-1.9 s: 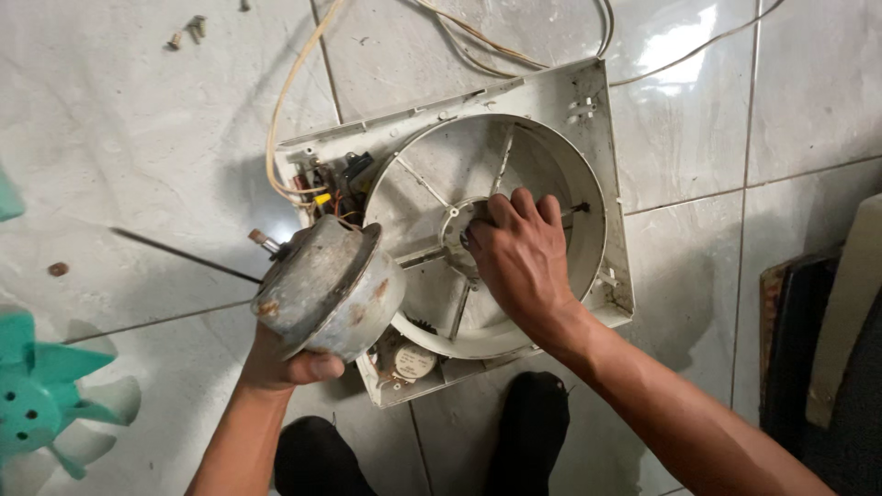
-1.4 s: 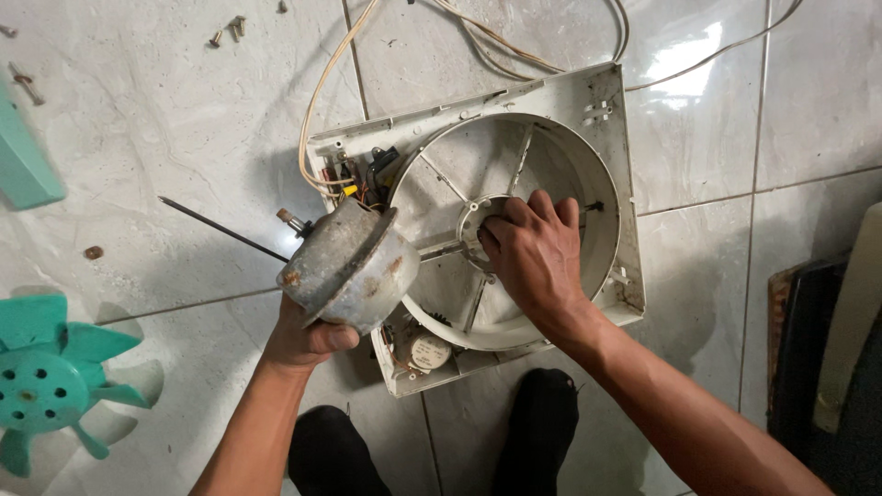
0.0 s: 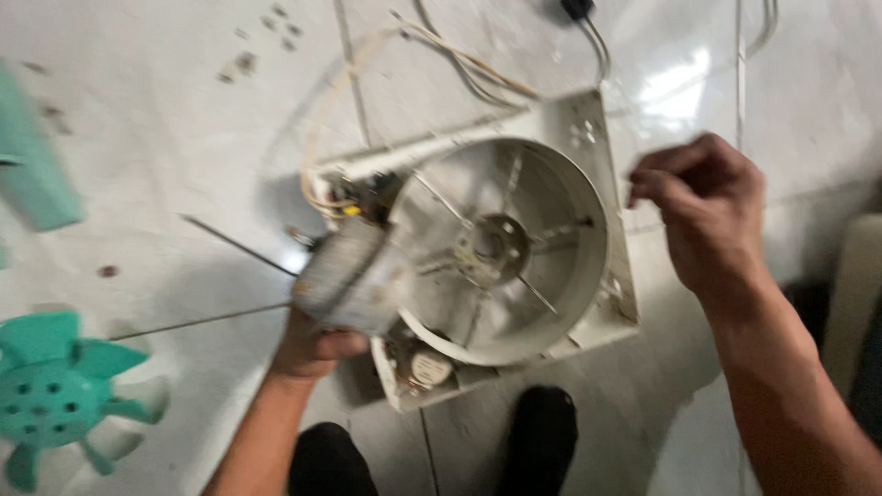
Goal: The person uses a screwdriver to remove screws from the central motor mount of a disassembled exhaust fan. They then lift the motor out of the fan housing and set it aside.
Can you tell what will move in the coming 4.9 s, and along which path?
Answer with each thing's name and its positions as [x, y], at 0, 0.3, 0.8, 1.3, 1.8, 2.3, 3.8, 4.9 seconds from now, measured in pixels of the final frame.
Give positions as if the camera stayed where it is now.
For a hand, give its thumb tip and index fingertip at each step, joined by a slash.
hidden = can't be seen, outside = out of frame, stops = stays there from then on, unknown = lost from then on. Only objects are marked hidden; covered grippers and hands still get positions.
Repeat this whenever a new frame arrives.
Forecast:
gray metal fan motor: [354, 276] [381, 269] [374, 261] [374, 266] [362, 260] [357, 276] [396, 363] [253, 370]
screwdriver with yellow and black handle: [269, 262] [301, 261] [300, 248] [296, 252] [277, 249] [282, 250] hidden [143, 306]
white plastic fan housing: [480, 248] [480, 248] [480, 248] [480, 248] [480, 248] [480, 248] [490, 218] [478, 300]
left hand: [361, 348]/[356, 251] [394, 344]/[385, 226] [376, 339]/[378, 219] [372, 335]/[374, 217] [336, 324]/[364, 227] [284, 288]/[370, 253] [399, 408]/[396, 315] [236, 325]/[294, 246]
right hand: [647, 177]/[662, 183] [347, 75]/[335, 57] outside [289, 2]/outside [394, 315]/[408, 226] [401, 319]/[402, 258] [398, 249]/[402, 228] [362, 334]/[397, 328]

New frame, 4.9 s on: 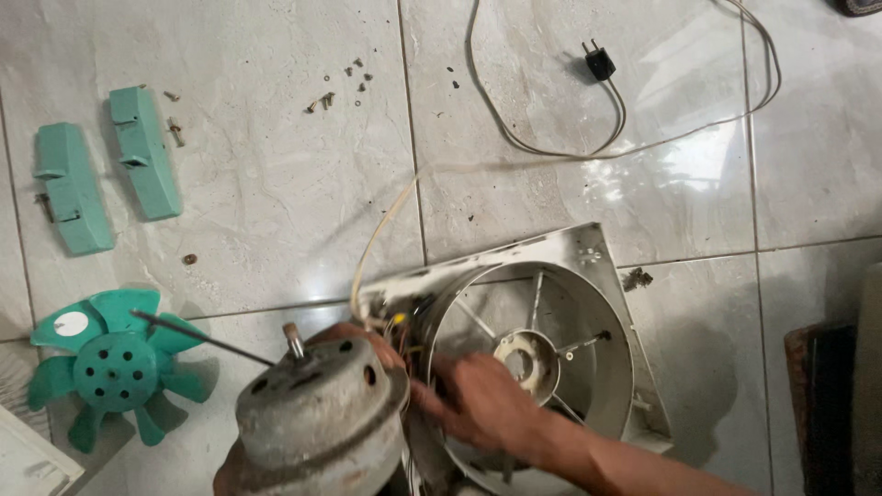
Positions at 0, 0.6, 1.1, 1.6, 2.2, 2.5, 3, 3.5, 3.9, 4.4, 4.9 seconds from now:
gray metal fan motor: [324, 420] [223, 436] outside outside [567, 374] [397, 272] [442, 331] [477, 353] [490, 362] [486, 402] [491, 406]
screwdriver with yellow and black handle: [241, 353] [40, 338] outside outside hidden [250, 215] [379, 353] [447, 426] [449, 431] [425, 445] [445, 453]
white plastic fan housing: [517, 365] [493, 350] [468, 366] [485, 391] [494, 307] [471, 270] [479, 287] stops
left hand: [318, 379]/[363, 304] [321, 414]/[390, 296] outside outside/[790, 307] outside/[577, 282] [450, 365]/[368, 184] [455, 407]/[434, 281] [481, 411]/[482, 295] [511, 415]/[467, 300] [504, 441]/[468, 340] [533, 442]/[467, 342]
right hand: [412, 391]/[440, 386] [480, 319]/[470, 314] [619, 389]/[519, 397] [635, 378]/[540, 363] [445, 252]/[413, 229] [386, 270]/[394, 244] [466, 330]/[448, 270] [529, 378]/[474, 295] [582, 364]/[497, 294] [528, 332]/[452, 343] [538, 340]/[457, 342]

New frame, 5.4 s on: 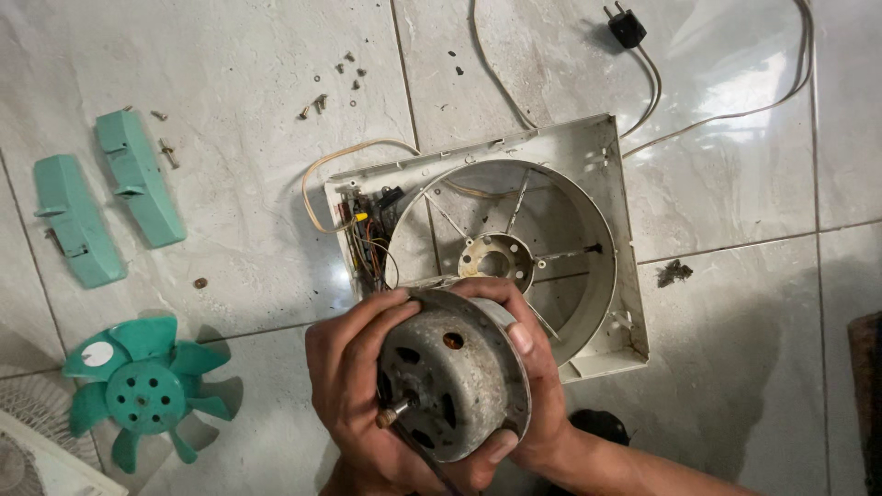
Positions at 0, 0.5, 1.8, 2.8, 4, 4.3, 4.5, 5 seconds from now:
gray metal fan motor: [449, 375] [470, 362] [441, 354] [425, 334] [445, 343] [441, 346] [432, 355] [425, 358]
screwdriver with yellow and black handle: [427, 462] [394, 435] [380, 420] [314, 322] [339, 310] [352, 352] [352, 354] [343, 360]
left hand: [508, 420]/[408, 301] [477, 441]/[438, 294] [465, 431]/[414, 288] [405, 418]/[409, 276] [406, 350]/[403, 311] [421, 432]/[408, 295] [398, 406]/[408, 312] [407, 481]/[424, 283]
right hand: [525, 328]/[461, 301] [521, 285]/[459, 301] [520, 321]/[449, 308] [436, 415]/[445, 277] [466, 407]/[449, 285] [455, 416]/[467, 284] [450, 425]/[453, 293] [451, 427]/[451, 289]

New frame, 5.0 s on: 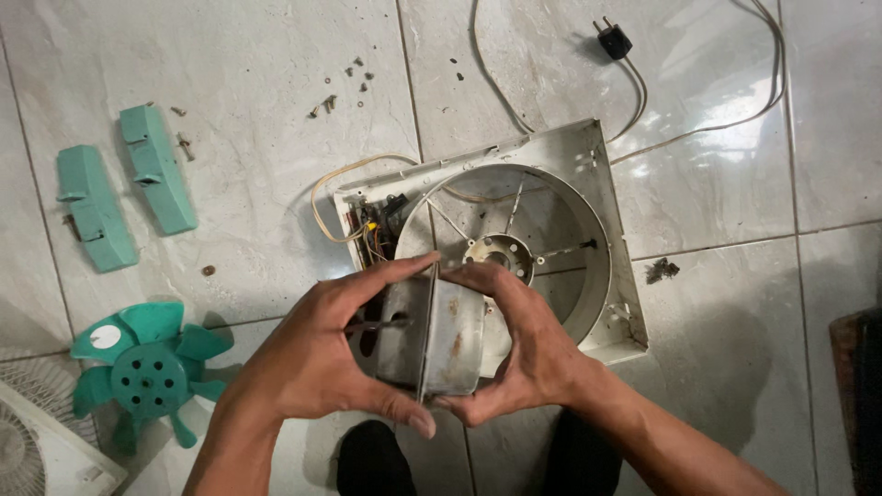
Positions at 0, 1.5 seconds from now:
gray metal fan motor: [430, 335] [494, 274]
screwdriver with yellow and black handle: [361, 327] [304, 297]
left hand: [417, 439]/[430, 266] [444, 332]/[429, 286]
right hand: [451, 402]/[454, 273] [460, 333]/[486, 270]

